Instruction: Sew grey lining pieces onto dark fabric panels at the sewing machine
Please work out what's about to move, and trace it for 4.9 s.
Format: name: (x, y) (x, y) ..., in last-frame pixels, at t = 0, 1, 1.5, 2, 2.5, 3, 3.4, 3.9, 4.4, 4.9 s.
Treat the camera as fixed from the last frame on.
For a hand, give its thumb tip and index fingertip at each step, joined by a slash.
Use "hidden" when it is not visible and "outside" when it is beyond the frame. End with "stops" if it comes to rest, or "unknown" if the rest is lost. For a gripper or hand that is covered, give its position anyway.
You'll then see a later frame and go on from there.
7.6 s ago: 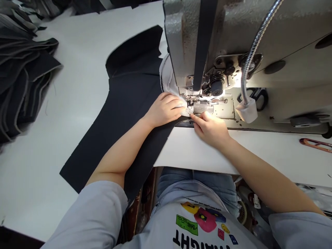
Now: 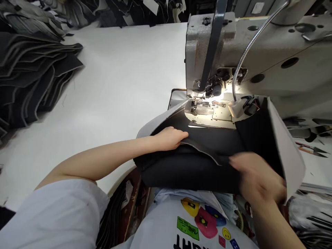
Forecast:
large dark fabric panel: (213, 156) (215, 148) (217, 151) (220, 146) (216, 149) (217, 150) (214, 147) (214, 144) stops
narrow curved grey lining piece: (200, 148) (188, 130) (192, 135) (204, 129) (169, 124) (171, 131) (172, 124) (179, 118) stops
left hand: (179, 141)/(181, 141) (175, 131)/(175, 134) (177, 130)/(178, 134) (184, 135)/(186, 133) (157, 134)/(152, 135) (178, 136)/(185, 120) (176, 127)/(186, 117) (179, 118)/(192, 114) (181, 115)/(193, 112) (181, 115)/(194, 110)
right hand: (221, 155)/(210, 155) (267, 178)/(268, 171) unknown

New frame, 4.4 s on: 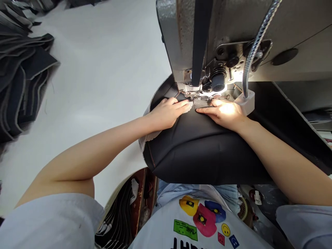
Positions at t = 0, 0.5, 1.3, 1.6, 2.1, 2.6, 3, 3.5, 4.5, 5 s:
large dark fabric panel: (218, 142) (218, 142) (216, 143) (216, 140) (217, 141) (179, 163) (175, 154) (171, 148) (174, 148) (167, 146)
narrow curved grey lining piece: (169, 119) (169, 119) (167, 123) (168, 131) (174, 125) (174, 125) (179, 117) (186, 103) (186, 102) (183, 105)
left hand: (175, 114)/(190, 107) (176, 113)/(191, 106) (176, 112)/(190, 109) (182, 109)/(191, 109) (171, 179)/(174, 171) (116, 149)/(111, 155) (176, 122)/(185, 108) (173, 115)/(188, 106) (181, 113)/(190, 108) (178, 122)/(190, 103)
right hand: (202, 113)/(199, 109) (201, 112)/(199, 108) (204, 112)/(199, 109) (201, 110)/(197, 105) (205, 109)/(197, 106) (205, 119)/(197, 115) (204, 140)/(189, 138) (200, 139)/(187, 143) (214, 133)/(200, 135) (226, 142)/(208, 155)

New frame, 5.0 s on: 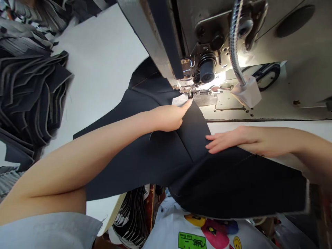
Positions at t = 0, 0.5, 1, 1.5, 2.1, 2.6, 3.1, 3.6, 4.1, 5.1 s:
large dark fabric panel: (166, 145) (161, 144) (149, 130) (144, 115) (142, 106) (143, 101) (135, 93) (146, 76) (137, 67) (140, 73)
narrow curved grey lining piece: (179, 102) (179, 101) (183, 99) (184, 105) (182, 99) (183, 96) (186, 99) hidden hidden hidden
left hand: (177, 120)/(189, 99) (178, 118)/(189, 99) (184, 113)/(191, 99) (185, 126)/(190, 111) (183, 116)/(190, 101) (182, 110)/(186, 111) (184, 136)/(183, 122) (184, 135)/(184, 130) (159, 118)/(163, 127) (184, 119)/(189, 118)
right hand: (229, 139)/(209, 154) (202, 177)/(181, 158) (170, 165)/(161, 143) (183, 177)/(175, 156) (189, 152)/(183, 132) (186, 142)/(178, 129) (190, 124)/(185, 117) (191, 106)/(189, 102) (196, 104)/(193, 103) (200, 107)/(193, 106)

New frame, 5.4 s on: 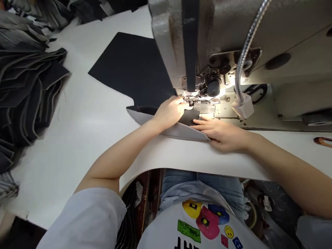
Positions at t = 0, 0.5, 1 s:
right hand: (205, 140)/(188, 134) (197, 136)/(185, 132) (176, 141)/(165, 136)

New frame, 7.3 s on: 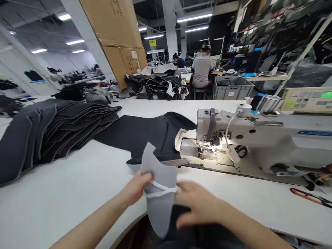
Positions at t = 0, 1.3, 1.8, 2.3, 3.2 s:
large dark fabric panel: (150, 135) (150, 135) (150, 135) (150, 135) (164, 136)
wide notched grey lining piece: (159, 190) hidden hidden (169, 200) (179, 178)
white fabric tie strip: (162, 190) outside outside hidden hidden
right hand: (170, 204)/(163, 179) outside outside unknown

